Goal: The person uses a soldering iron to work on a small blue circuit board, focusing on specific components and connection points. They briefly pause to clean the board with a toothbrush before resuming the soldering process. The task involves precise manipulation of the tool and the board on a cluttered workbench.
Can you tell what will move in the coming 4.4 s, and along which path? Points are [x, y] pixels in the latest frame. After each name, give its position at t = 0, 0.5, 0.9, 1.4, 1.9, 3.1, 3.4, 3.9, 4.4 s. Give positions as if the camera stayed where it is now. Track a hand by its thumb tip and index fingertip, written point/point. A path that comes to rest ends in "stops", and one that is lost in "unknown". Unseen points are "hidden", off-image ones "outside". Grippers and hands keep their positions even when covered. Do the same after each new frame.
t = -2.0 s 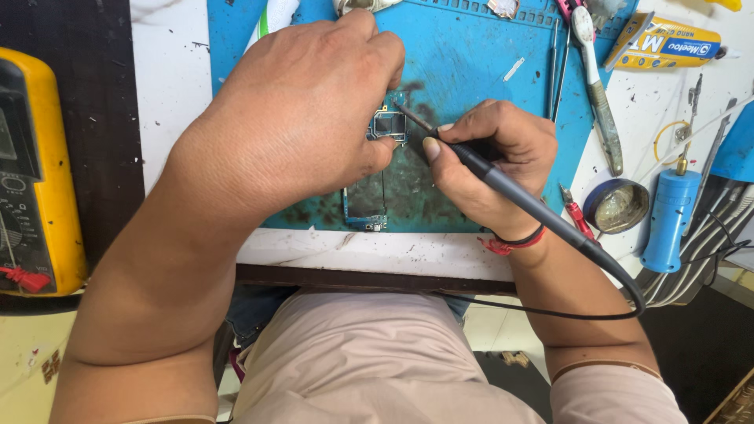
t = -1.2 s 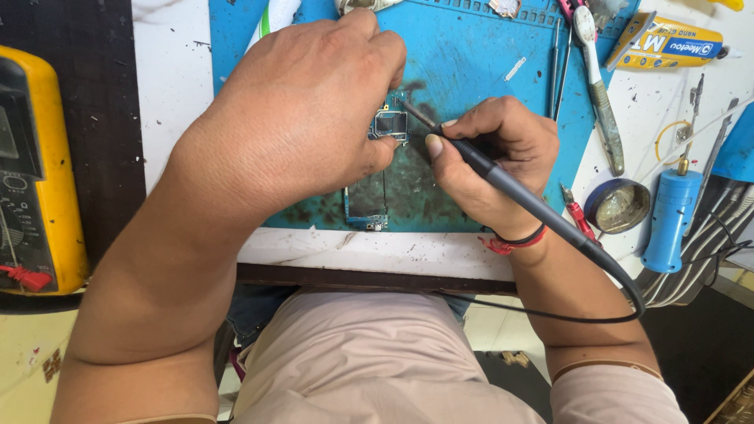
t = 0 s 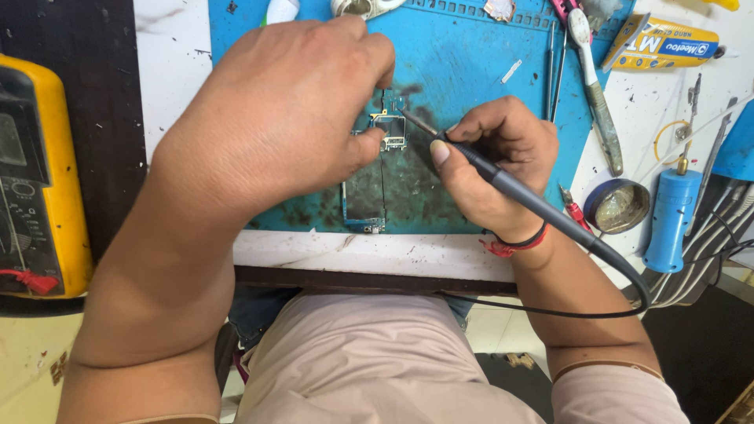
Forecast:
left hand: [374, 136]/[366, 85] [374, 132]/[357, 84] [374, 138]/[354, 94] stops
right hand: [441, 143]/[466, 136] [434, 146]/[460, 143] [430, 154]/[453, 149] [430, 156]/[453, 151] [432, 157]/[453, 153] [431, 153]/[452, 148] stops

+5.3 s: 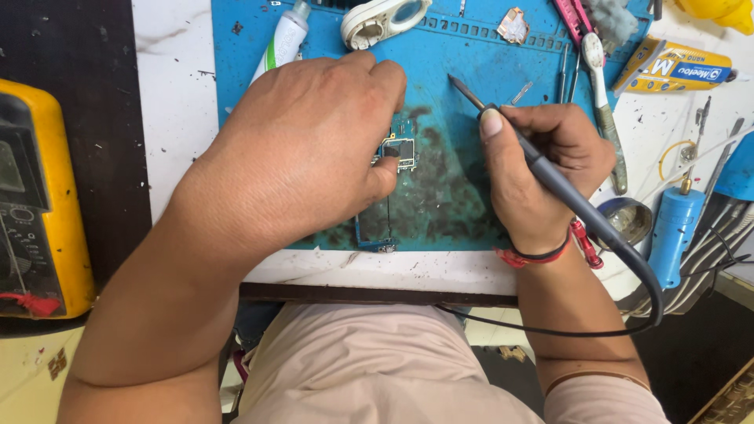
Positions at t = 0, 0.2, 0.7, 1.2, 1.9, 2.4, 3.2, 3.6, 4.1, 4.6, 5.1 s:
grey soldering iron: [547, 174] [523, 198] [532, 222] [511, 210] [509, 215] [510, 216] [506, 214] stops
right hand: [496, 115]/[508, 129] [471, 142]/[484, 139] [487, 161]/[495, 159] [454, 169]/[476, 153] [444, 177]/[468, 174] [446, 176]/[470, 173] stops

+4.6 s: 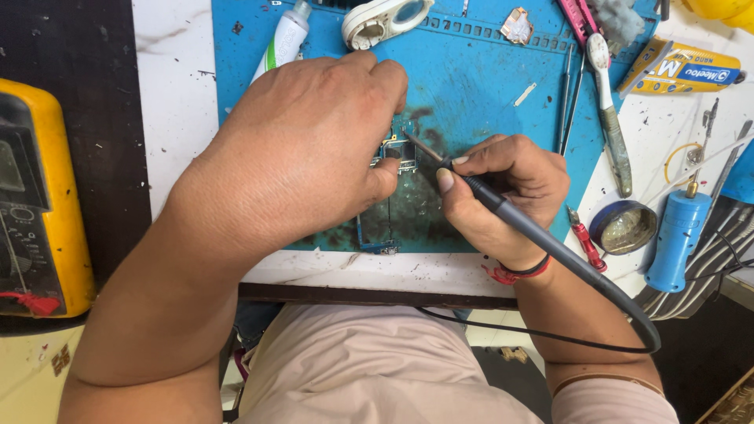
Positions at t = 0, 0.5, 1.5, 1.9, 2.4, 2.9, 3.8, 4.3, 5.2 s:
grey soldering iron: [509, 213] [508, 213] [508, 210] [506, 210] [516, 210] [577, 201] [604, 211] [593, 230] [525, 240]
small blue circuit board: [396, 154] [396, 154] [396, 153] [396, 154] [397, 153] [404, 154] [435, 141] [434, 141] [413, 131]
left hand: [388, 171]/[368, 110] [387, 170]/[366, 110] [388, 170]/[368, 110] [388, 170]/[367, 109] [391, 171]/[368, 110] [396, 167]/[401, 114] [440, 159]/[421, 121] [375, 115]/[402, 81] [367, 138]/[380, 89]
right hand: [445, 173]/[469, 171] [445, 173]/[471, 169] [444, 170]/[468, 170] [444, 170]/[467, 166] [454, 166]/[480, 166] [534, 127]/[553, 129] [585, 129]/[600, 123] [542, 165]/[572, 165] [455, 193]/[481, 193]

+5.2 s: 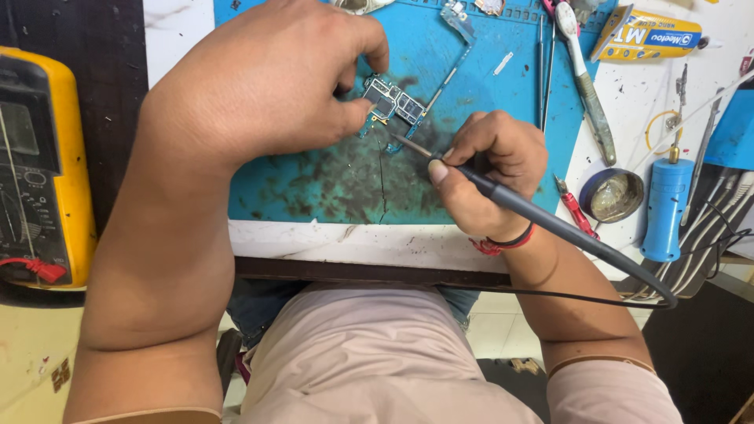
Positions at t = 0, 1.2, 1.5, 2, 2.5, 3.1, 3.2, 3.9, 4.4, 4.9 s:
grey soldering iron: [509, 199] [484, 187] [481, 187] [481, 188] [512, 181] [545, 168] [544, 147] [492, 215] [476, 225] [473, 225]
small blue circuit board: [396, 104] [399, 102] [399, 102] [400, 101] [401, 99] [404, 91] [408, 91] [404, 100] stops
left hand: [355, 112]/[364, 68] [364, 99]/[360, 78] [365, 101]/[358, 82] [364, 97]/[360, 78] [368, 105]/[358, 75] [370, 139]/[373, 63] [367, 132]/[367, 73] [370, 133]/[365, 78] stops
right hand: [440, 162]/[463, 159] [416, 153]/[438, 148] [413, 155]/[436, 151] [412, 156]/[436, 150] [446, 140]/[470, 142] [488, 115]/[504, 116] [488, 97]/[504, 99] [439, 164]/[455, 160] [424, 179]/[440, 178] [423, 178]/[437, 177]

